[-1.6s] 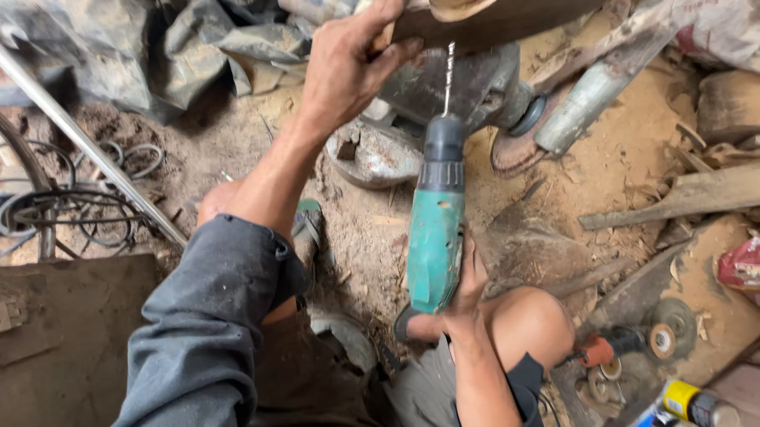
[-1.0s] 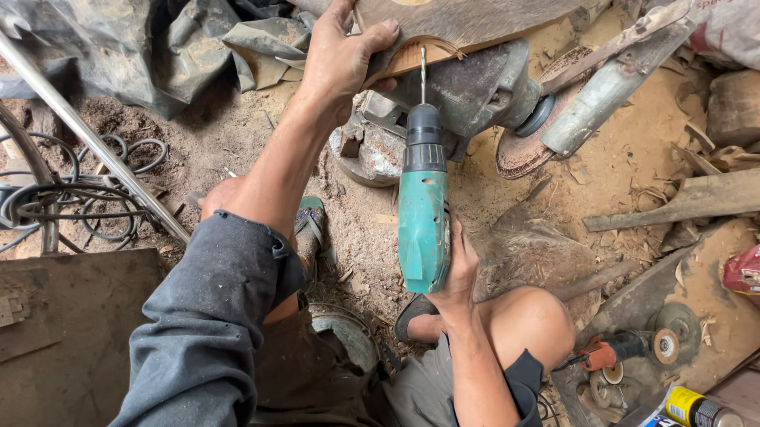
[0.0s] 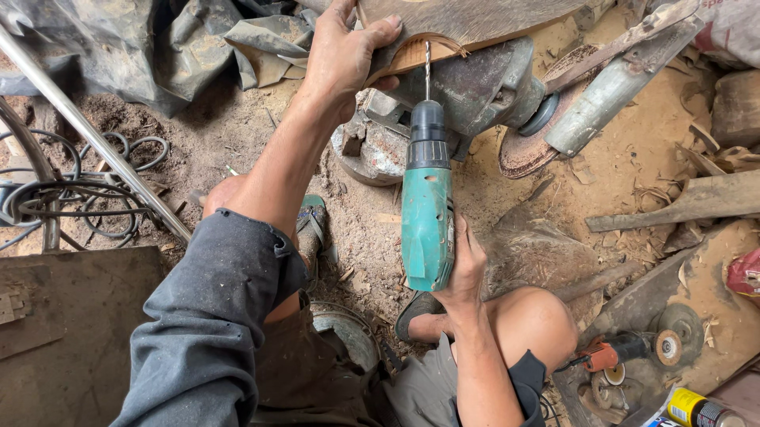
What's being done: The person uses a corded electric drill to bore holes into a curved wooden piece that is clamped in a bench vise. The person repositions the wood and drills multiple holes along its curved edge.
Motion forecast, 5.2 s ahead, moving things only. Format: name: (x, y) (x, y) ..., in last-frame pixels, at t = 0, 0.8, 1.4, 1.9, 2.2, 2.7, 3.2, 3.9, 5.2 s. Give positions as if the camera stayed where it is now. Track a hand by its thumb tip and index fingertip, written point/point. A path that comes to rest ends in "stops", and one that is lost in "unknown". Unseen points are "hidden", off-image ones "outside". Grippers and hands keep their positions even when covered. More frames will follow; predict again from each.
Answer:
teal electric drill: (427, 202) (426, 200) (432, 197) (427, 193) (424, 188) (424, 182) (437, 213) (428, 199) (428, 196)
left hand: (395, 21)/outside (396, 21)/(384, 0) (398, 23)/(387, 7) (399, 20)/(390, 12) (397, 22)/(386, 7) (395, 23)/(379, 1) (407, 23)/(380, 26) (388, 17)/(377, 3) (394, 22)/outside
right hand: (415, 241)/(447, 205) (415, 242)/(454, 196) (414, 244)/(454, 192) (417, 236)/(447, 194) (420, 233)/(449, 188) (415, 227)/(452, 176) (437, 243)/(465, 215) (411, 240)/(444, 202) (415, 245)/(438, 212)

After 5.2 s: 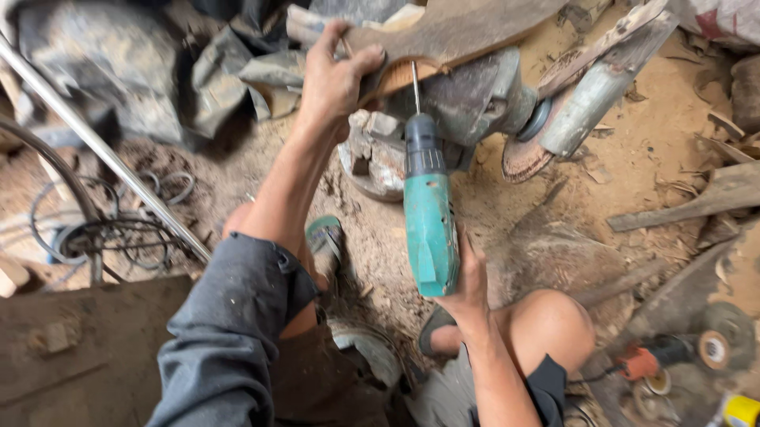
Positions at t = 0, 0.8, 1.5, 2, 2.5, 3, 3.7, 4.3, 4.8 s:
teal electric drill: (429, 208) (424, 205) (425, 201) (424, 194) (430, 244) (525, 181) (553, 157) (493, 218) (472, 242)
curved dark wooden piece: (465, 26) (477, 18) (477, 21) (477, 21) outside (452, 36) (432, 21) (333, 146) (320, 139)
left hand: (377, 51)/(361, 26) (386, 48)/(366, 24) (385, 52)/(368, 29) (384, 51)/(368, 29) (350, 5)/outside (453, 136)/(403, 126) (418, 81)/(484, 69) (426, 116)/(408, 60) (428, 112)/(390, 66)
right hand: (421, 256)/(439, 222) (414, 254)/(437, 217) (419, 243)/(437, 213) (415, 243)/(442, 196) (448, 264)/(468, 232) (484, 223)/(502, 208) (503, 198)/(523, 183) (463, 251)/(480, 236) (460, 281)/(485, 247)

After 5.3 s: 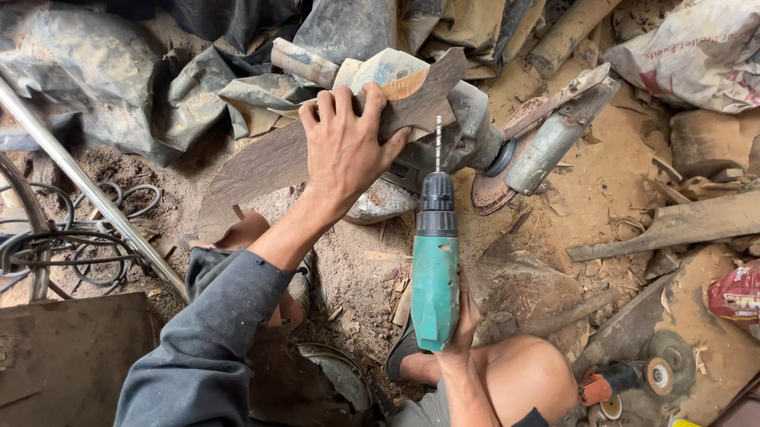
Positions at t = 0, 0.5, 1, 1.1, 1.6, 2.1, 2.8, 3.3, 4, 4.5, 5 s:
teal electric drill: (436, 263) (422, 263) (423, 263) (421, 262) (423, 261) (424, 255) (428, 254) (430, 250) (430, 244) stops
left hand: (404, 130)/(370, 88) (404, 128)/(369, 89) (401, 129)/(369, 86) (399, 129)/(370, 82) (371, 150)/(370, 83) (354, 134)/(373, 81) stops
right hand: (419, 298)/(447, 269) (408, 295)/(444, 260) (409, 294)/(438, 261) (411, 295)/(438, 262) (407, 297)/(430, 265) (412, 293)/(428, 268) (417, 290)/(430, 266) (417, 287)/(426, 268) (417, 284)/(425, 260) (418, 281)/(429, 253) (417, 279)/(430, 252)

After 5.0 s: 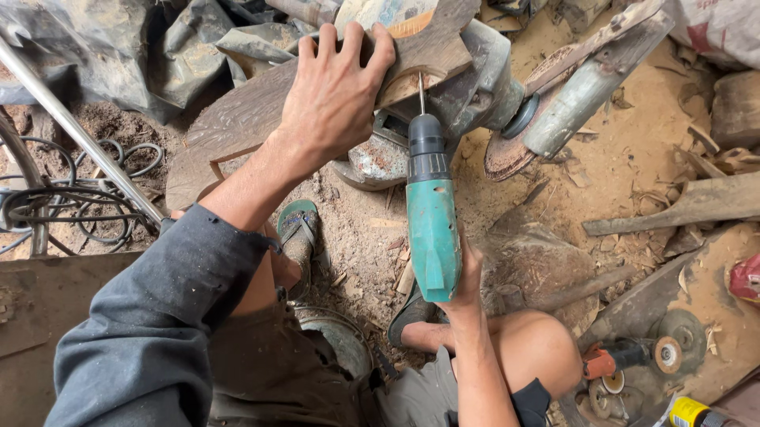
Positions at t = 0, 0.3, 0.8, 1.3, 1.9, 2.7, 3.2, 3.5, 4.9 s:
teal electric drill: (431, 211) (426, 207) (423, 225) (432, 225) (433, 220) (434, 220) (434, 219) (433, 217) (443, 215)
left hand: (354, 90)/(380, 29) (360, 90)/(383, 31) (361, 93)/(389, 34) (360, 86)/(384, 21) (403, 102)/(384, 19) (412, 88)/(380, 15) (413, 88)/(381, 18) (414, 86)/(384, 15) (409, 97)/(385, 20)
right hand: (419, 253)/(434, 225) (412, 248)/(431, 219) (405, 265)/(451, 223) (427, 265)/(447, 240) (426, 263)/(451, 230) (430, 263)/(454, 229) (428, 264)/(454, 226) (425, 260)/(447, 231) (419, 253)/(450, 222)

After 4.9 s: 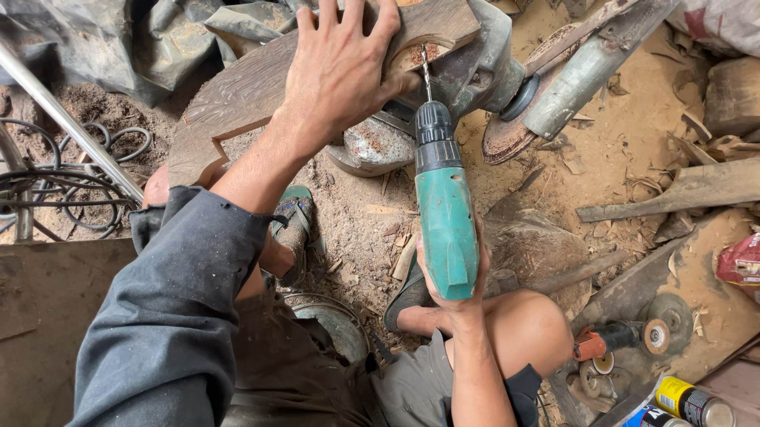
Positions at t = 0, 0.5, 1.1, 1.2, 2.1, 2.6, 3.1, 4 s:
teal electric drill: (444, 202) (440, 204) (438, 204) (430, 203) (426, 194) (417, 199) (473, 218) (433, 213)
curved dark wooden piece: (274, 74) (273, 72) (274, 72) (275, 71) (273, 73) (281, 89) (293, 77) (280, 79)
left hand: (410, 80)/outside (363, 67)/outside (365, 62)/(392, 0) (365, 63)/(391, 4) (363, 62)/(391, 1) (366, 71)/(392, 5) (373, 57)/(400, 3) (415, 80)/(394, 5)
right hand: (420, 241)/(452, 208) (420, 243)/(467, 213) (413, 245)/(446, 209) (413, 243)/(446, 208) (410, 236)/(451, 192) (399, 236)/(448, 196) (423, 281)/(492, 225) (418, 258)/(454, 219)

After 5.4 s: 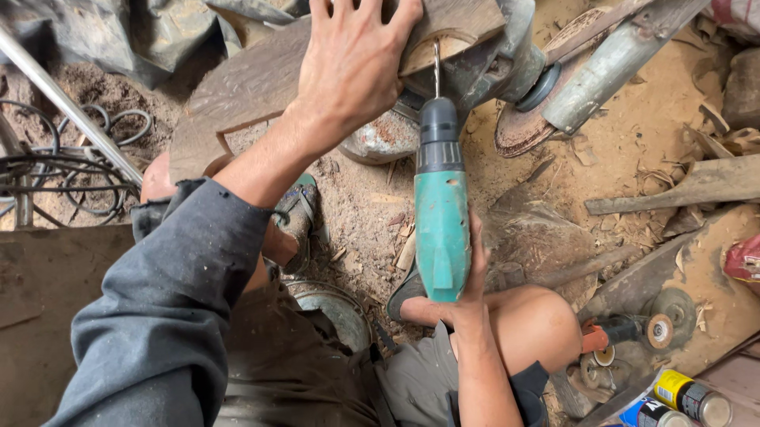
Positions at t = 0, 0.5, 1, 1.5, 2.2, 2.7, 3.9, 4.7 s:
teal electric drill: (441, 203) (433, 198) (433, 187) (432, 210) (433, 209) (441, 208) stops
curved dark wooden piece: (283, 65) (284, 66) (294, 77) (293, 69) (292, 71) (288, 68) stops
left hand: (377, 52)/(407, 5) (377, 57)/(410, 1) (378, 69)/outside (385, 70)/outside (427, 8)/outside stops
right hand: (419, 254)/(465, 208) (418, 238)/(461, 195) (411, 230)/(461, 181) (421, 248)/(471, 209) (418, 249)/(465, 208) (424, 247)/(469, 205) (426, 245)/(469, 203) (433, 248)/(474, 198)

